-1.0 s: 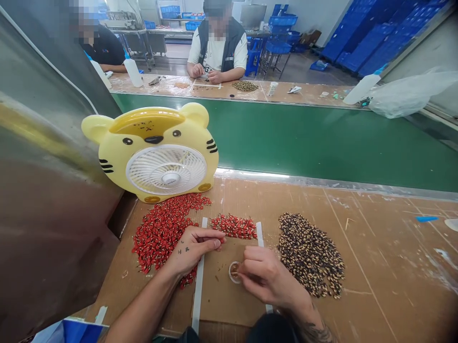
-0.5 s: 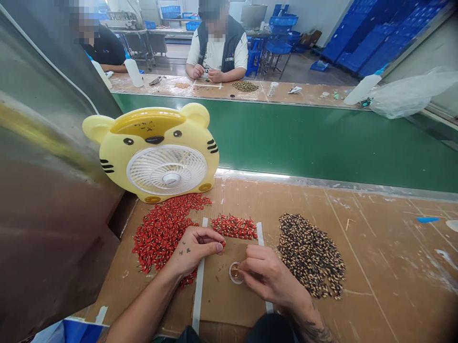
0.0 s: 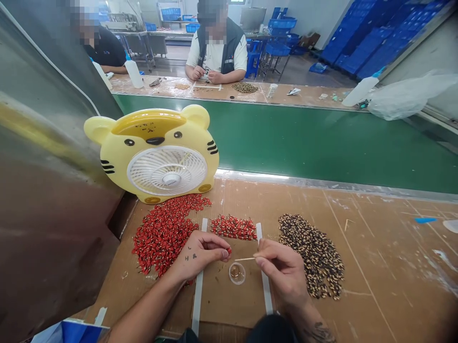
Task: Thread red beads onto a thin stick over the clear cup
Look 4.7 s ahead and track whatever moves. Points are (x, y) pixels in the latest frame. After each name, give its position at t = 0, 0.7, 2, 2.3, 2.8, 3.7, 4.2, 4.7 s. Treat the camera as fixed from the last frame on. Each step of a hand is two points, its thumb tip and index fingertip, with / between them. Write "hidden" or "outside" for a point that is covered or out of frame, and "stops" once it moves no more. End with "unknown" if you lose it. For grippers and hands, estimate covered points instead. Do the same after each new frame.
thin wooden stick: (245, 259) (244, 255) (234, 275) stops
red bead: (230, 252) (231, 255) (224, 248) (223, 248) (224, 247) (223, 244) stops
black and gold bead: hidden hidden hidden hidden hidden (253, 212) (228, 242) (226, 242)
left hand: (230, 255)/(232, 251) (232, 259)/(235, 256) (225, 249)/(224, 245) (225, 249)/(223, 245) (226, 250)/(225, 245) (224, 248)/(223, 242) (225, 247)/(225, 242) (222, 243)/(226, 242)
right hand: (258, 257)/(256, 267) (255, 253)/(252, 263) (284, 250)/(281, 255) (280, 245)/(279, 252) (282, 242)/(275, 244) (254, 214)/(250, 218) (230, 243)/(228, 248) (228, 245)/(225, 245)

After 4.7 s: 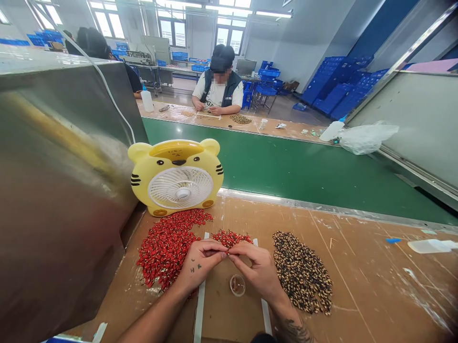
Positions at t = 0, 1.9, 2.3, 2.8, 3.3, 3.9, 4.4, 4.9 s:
red bead: hidden hidden hidden (216, 242) (218, 254) (220, 252) (229, 254) (229, 256)
left hand: (226, 254)/(229, 253) (200, 240)/(202, 245) (200, 238)/(204, 243) (215, 246)/(215, 243) (220, 259)/(215, 249) (222, 256)/(220, 248) (229, 258)/(230, 251) (229, 260)/(231, 256)
right hand: (231, 255)/(228, 255) (239, 275)/(237, 275) (239, 277)/(237, 279) (238, 275)/(235, 280) (245, 283)/(245, 288) (246, 283)/(250, 290) (243, 280)/(248, 291) (243, 280)/(247, 290)

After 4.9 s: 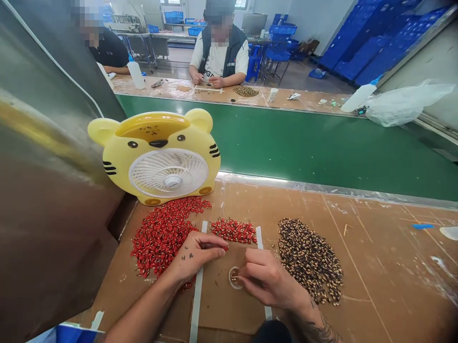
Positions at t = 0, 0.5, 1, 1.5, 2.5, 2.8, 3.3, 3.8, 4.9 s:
thin wooden stick: (236, 277) (238, 276) (243, 254) (244, 267) (237, 276) stops
black and gold bead: hidden hidden hidden hidden hidden (241, 241) (225, 246) (226, 246) hidden
left hand: (226, 254)/(228, 249) (227, 254)/(228, 248) (231, 256)/(232, 250) (230, 256)/(230, 250) (227, 254)/(227, 247) (227, 252)/(226, 245) (226, 252)/(225, 248) (227, 252)/(225, 248) (213, 236)/(221, 236)
right hand: (242, 273)/(246, 283) (246, 273)/(249, 282) (254, 254)/(251, 261) (252, 263)/(255, 271) (275, 246)/(272, 249) (244, 244)/(240, 241) (227, 248)/(226, 249) (229, 247)/(225, 249) (235, 243)/(231, 239)

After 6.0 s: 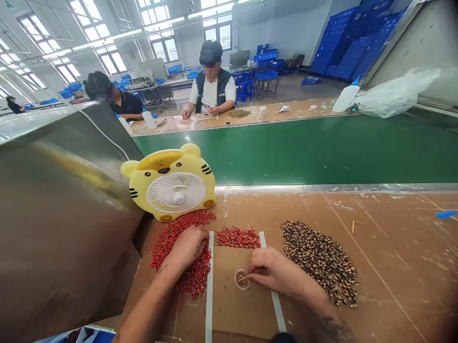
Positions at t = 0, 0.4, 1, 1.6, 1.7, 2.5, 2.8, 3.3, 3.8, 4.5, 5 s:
thin wooden stick: (245, 277) (243, 275) (242, 277) (241, 278) (241, 278) (242, 278) (245, 267) (240, 260) (242, 263) (242, 278) (242, 278)
left hand: (203, 242)/(208, 248) (211, 234)/(214, 239) (208, 234)/(214, 235) (209, 235)/(214, 240) (209, 234)/(215, 239) (222, 254)/(223, 251) (225, 258)/(226, 255) (228, 262)/(230, 259) (227, 262)/(229, 259) (222, 255)/(223, 253) (222, 255)/(223, 252)
right hand: (250, 276)/(251, 280) (245, 274)/(248, 279) (245, 273)/(248, 278) (244, 276)/(247, 281) (243, 276)/(246, 282) (245, 272)/(254, 283) (248, 262)/(254, 273) (247, 256)/(250, 265) (250, 256)/(257, 268) (289, 265)/(286, 270) (279, 264)/(281, 275)

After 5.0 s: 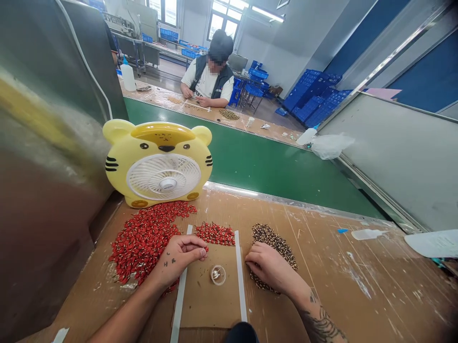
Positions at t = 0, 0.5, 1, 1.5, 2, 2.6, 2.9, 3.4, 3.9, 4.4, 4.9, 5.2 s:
black and gold bead: hidden hidden (235, 251) (209, 247) (209, 247) (210, 246) hidden hidden hidden hidden hidden hidden
left hand: (207, 252)/(207, 248) (208, 254)/(208, 250) (209, 253)/(207, 250) (210, 252)/(208, 250) (207, 251)/(207, 250) (204, 248)/(208, 248) (199, 228)/(205, 229) (182, 221)/(189, 223) (179, 229)/(185, 233) (190, 230)/(195, 233) (211, 251)/(211, 244) (211, 250)/(208, 247)
right hand: (249, 261)/(249, 270) (247, 261)/(246, 266) (237, 253)/(233, 257) (211, 250)/(211, 251) (212, 251)/(207, 253) (215, 248)/(210, 248) (237, 238)/(232, 238) (237, 239)/(231, 241) (239, 253)/(235, 258) (226, 269)/(225, 267) (220, 274)/(223, 281) (220, 271)/(225, 281)

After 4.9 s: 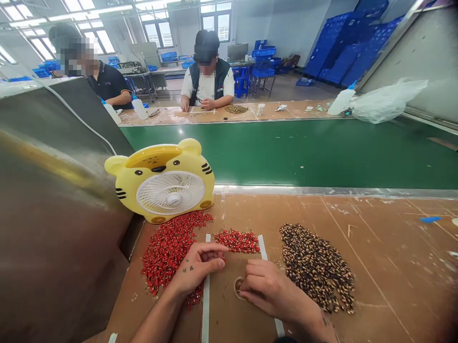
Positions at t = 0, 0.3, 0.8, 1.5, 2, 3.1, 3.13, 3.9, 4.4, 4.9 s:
thin wooden stick: (240, 286) (239, 289) (240, 287) (244, 268) (243, 270) (237, 289) stops
red bead: (225, 257) (223, 260) (224, 260) (230, 269) (230, 268) (225, 262) (225, 261) (230, 270) (228, 264) (228, 263)
left hand: (225, 264)/(226, 255) (225, 263)/(222, 259) (224, 264)/(224, 259) (232, 275)/(232, 269) (231, 273)/(231, 268) (225, 264)/(226, 261) (225, 264)/(225, 261) (233, 275)/(232, 268) (229, 268)/(229, 263) (230, 267)/(230, 262)
right hand: (241, 289)/(247, 296) (242, 285)/(249, 296) (242, 285)/(253, 300) (254, 267)/(255, 277) (254, 267)/(258, 279) (281, 275)/(279, 286) (281, 275)/(279, 285) (241, 266)/(227, 259) (236, 264)/(222, 256) (235, 265)/(224, 256)

